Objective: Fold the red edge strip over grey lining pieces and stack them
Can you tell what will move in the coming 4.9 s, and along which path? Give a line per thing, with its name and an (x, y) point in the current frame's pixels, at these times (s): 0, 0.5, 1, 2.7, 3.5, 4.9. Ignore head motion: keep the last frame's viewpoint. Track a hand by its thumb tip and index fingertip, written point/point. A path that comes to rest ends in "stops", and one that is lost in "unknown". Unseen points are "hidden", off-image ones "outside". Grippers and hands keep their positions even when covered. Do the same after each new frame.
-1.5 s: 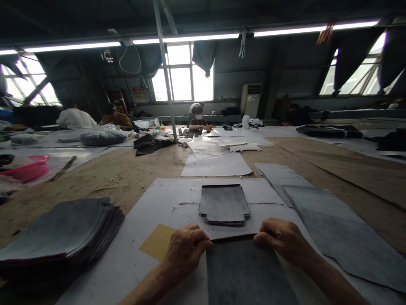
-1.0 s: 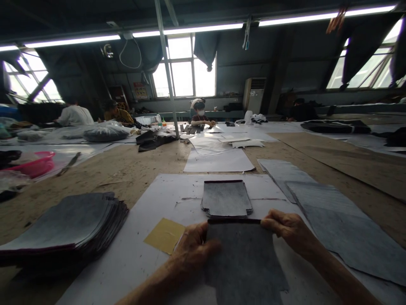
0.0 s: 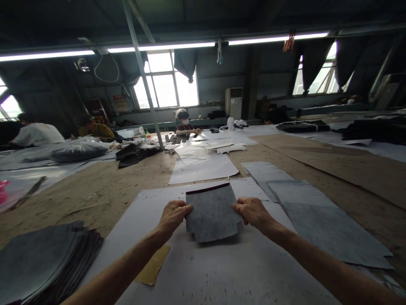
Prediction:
grey lining piece with red edge: (322, 219) (322, 219) (322, 219) (353, 214) (342, 261) outside
left hand: (193, 207)/(189, 217) (193, 203)/(191, 207) (192, 202)/(186, 198) (301, 225)/(298, 214) (266, 202)/(272, 223) (220, 258)/(232, 267)
right hand: (234, 207)/(238, 215) (233, 203)/(233, 209) (257, 222)/(254, 217) (363, 209)/(357, 220) (330, 272)/(343, 295) (251, 261)/(246, 266)

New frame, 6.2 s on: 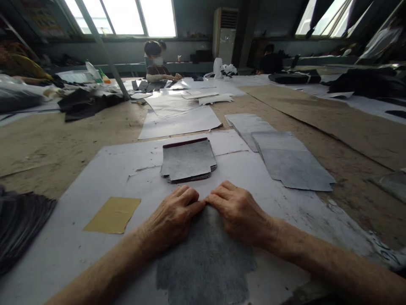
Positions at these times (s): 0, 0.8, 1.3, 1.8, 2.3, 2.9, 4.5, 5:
grey lining piece with red edge: (206, 257) (201, 258) (195, 249) (197, 249) (197, 253) (187, 227) (205, 203) (202, 205)
left hand: (193, 206)/(205, 209) (175, 214)/(184, 207) (156, 212)/(173, 209) (158, 231)/(161, 235) (159, 230)/(155, 239) (177, 212)/(185, 208) unknown
right hand: (219, 201)/(210, 205) (203, 209)/(195, 209) (189, 209)/(180, 211) (188, 209)/(168, 207) (188, 207)/(166, 207) (197, 201)/(192, 209) (212, 201)/(216, 201) (218, 193)/(224, 193)

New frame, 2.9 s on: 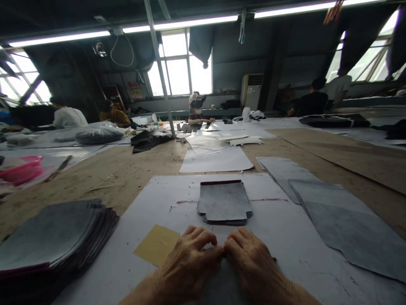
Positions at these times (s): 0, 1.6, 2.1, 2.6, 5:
grey lining piece with red edge: (225, 284) (241, 257) (239, 259) (231, 261) (225, 203)
right hand: (234, 253)/(228, 261) (248, 257)/(254, 259) (256, 248)/(265, 250) (257, 225)/(255, 237) (335, 237)/(341, 232)

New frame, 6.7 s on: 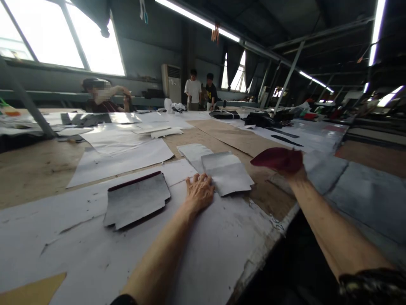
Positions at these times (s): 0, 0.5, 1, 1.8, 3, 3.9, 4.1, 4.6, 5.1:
grey lining piece with red edge: hidden (290, 178) outside outside outside outside outside outside outside
left hand: (213, 187)/(213, 182) (211, 185)/(212, 189) (144, 261)/(151, 241) (129, 261)/(151, 256) (133, 265)/(151, 265) (134, 264)/(153, 263) (129, 261)/(150, 248) (105, 278)/(128, 267) (104, 281)/(125, 271)

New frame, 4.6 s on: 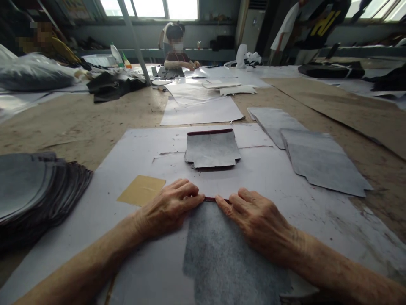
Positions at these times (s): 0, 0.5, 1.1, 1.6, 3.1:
grey lining piece with red edge: (228, 252) (228, 250) (221, 243) (222, 245) (251, 254)
left hand: (194, 200)/(208, 201) (192, 201)/(204, 202) (184, 217)/(194, 219) (184, 218)/(190, 222) (256, 210)/(251, 210)
right hand: (236, 210)/(219, 200) (217, 209)/(208, 212) (218, 205)/(196, 196) (218, 202)/(192, 197) (276, 215)/(277, 218)

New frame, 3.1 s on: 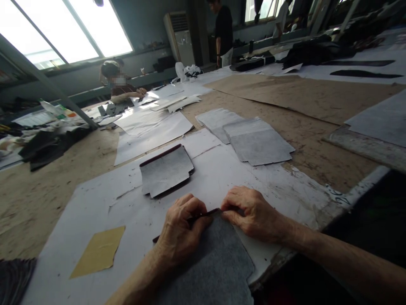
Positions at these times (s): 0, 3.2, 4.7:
grey lining piece with red edge: (209, 263) (172, 220) (166, 167)
left hand: (208, 215)/(205, 218) (140, 222)/(152, 217) (136, 184)/(128, 178)
right hand: (226, 211)/(226, 214) (201, 201)/(207, 203) (223, 152)/(221, 150)

